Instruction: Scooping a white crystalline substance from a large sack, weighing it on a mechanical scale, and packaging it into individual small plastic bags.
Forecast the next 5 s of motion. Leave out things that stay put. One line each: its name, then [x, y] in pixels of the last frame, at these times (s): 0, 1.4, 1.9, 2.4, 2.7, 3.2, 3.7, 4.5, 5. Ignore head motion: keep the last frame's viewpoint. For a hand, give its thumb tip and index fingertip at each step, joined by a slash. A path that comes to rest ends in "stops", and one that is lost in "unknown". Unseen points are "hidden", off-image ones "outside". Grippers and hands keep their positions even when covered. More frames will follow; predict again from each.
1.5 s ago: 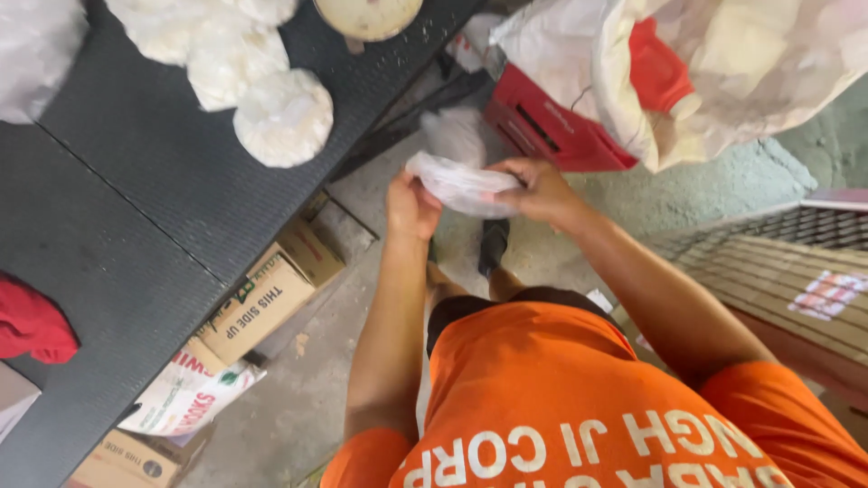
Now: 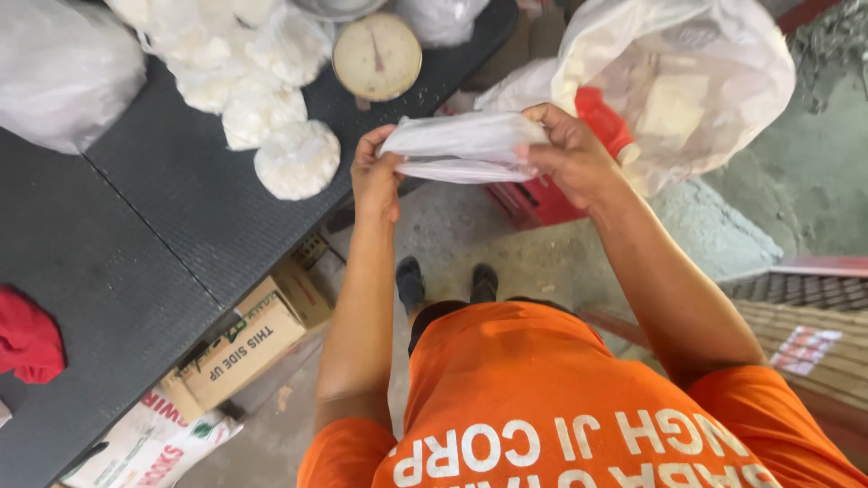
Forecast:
thin translucent plastic bag: [464, 146] outside [319, 18] [321, 30] [309, 24] [320, 21] [327, 22] outside outside
left hand: [406, 155]/[396, 132] [295, 37]/[284, 11] [267, 15]/outside [268, 39]/[262, 8] [252, 35]/[254, 13] [271, 29]/[278, 11] [307, 53]/[305, 16] outside [647, 72]/[669, 11]
right hand: [528, 148]/[523, 119] outside [327, 64]/[310, 36] [329, 65]/[300, 58] [345, 29]/[326, 22] [356, 45]/outside [345, 26]/[314, 10] [501, 45]/[491, 6] [619, 160]/[644, 121]

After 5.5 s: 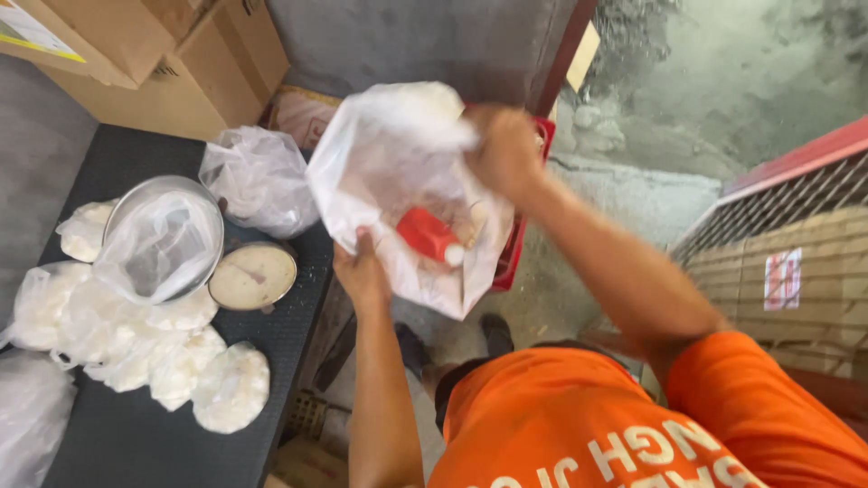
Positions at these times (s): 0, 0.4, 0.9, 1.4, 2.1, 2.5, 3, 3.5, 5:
large white sack: [414, 197] [389, 214] [387, 146] [442, 180] [498, 188] [486, 188] [498, 185] [480, 192] [476, 191]
red plastic scoop: [429, 235] [429, 235] [429, 235] [429, 235] [428, 207] [444, 224] [465, 184] [465, 192] [434, 191]
left hand: [366, 233]/[357, 222] [367, 239]/[369, 232] [370, 209]/[370, 199] [379, 245]/[325, 227] [390, 192]/[385, 174] [375, 190]/[369, 173] [413, 235]/[351, 184] [376, 232]/[361, 196] [359, 239]/[365, 184]
right hand: [466, 166]/[467, 140] [423, 230]/[407, 218] [423, 109]/[407, 80] [510, 108]/[514, 40] [451, 228]/[440, 200] [457, 205]/[463, 205] [485, 199]/[486, 190] [480, 210]/[472, 201] [459, 202]/[450, 199]

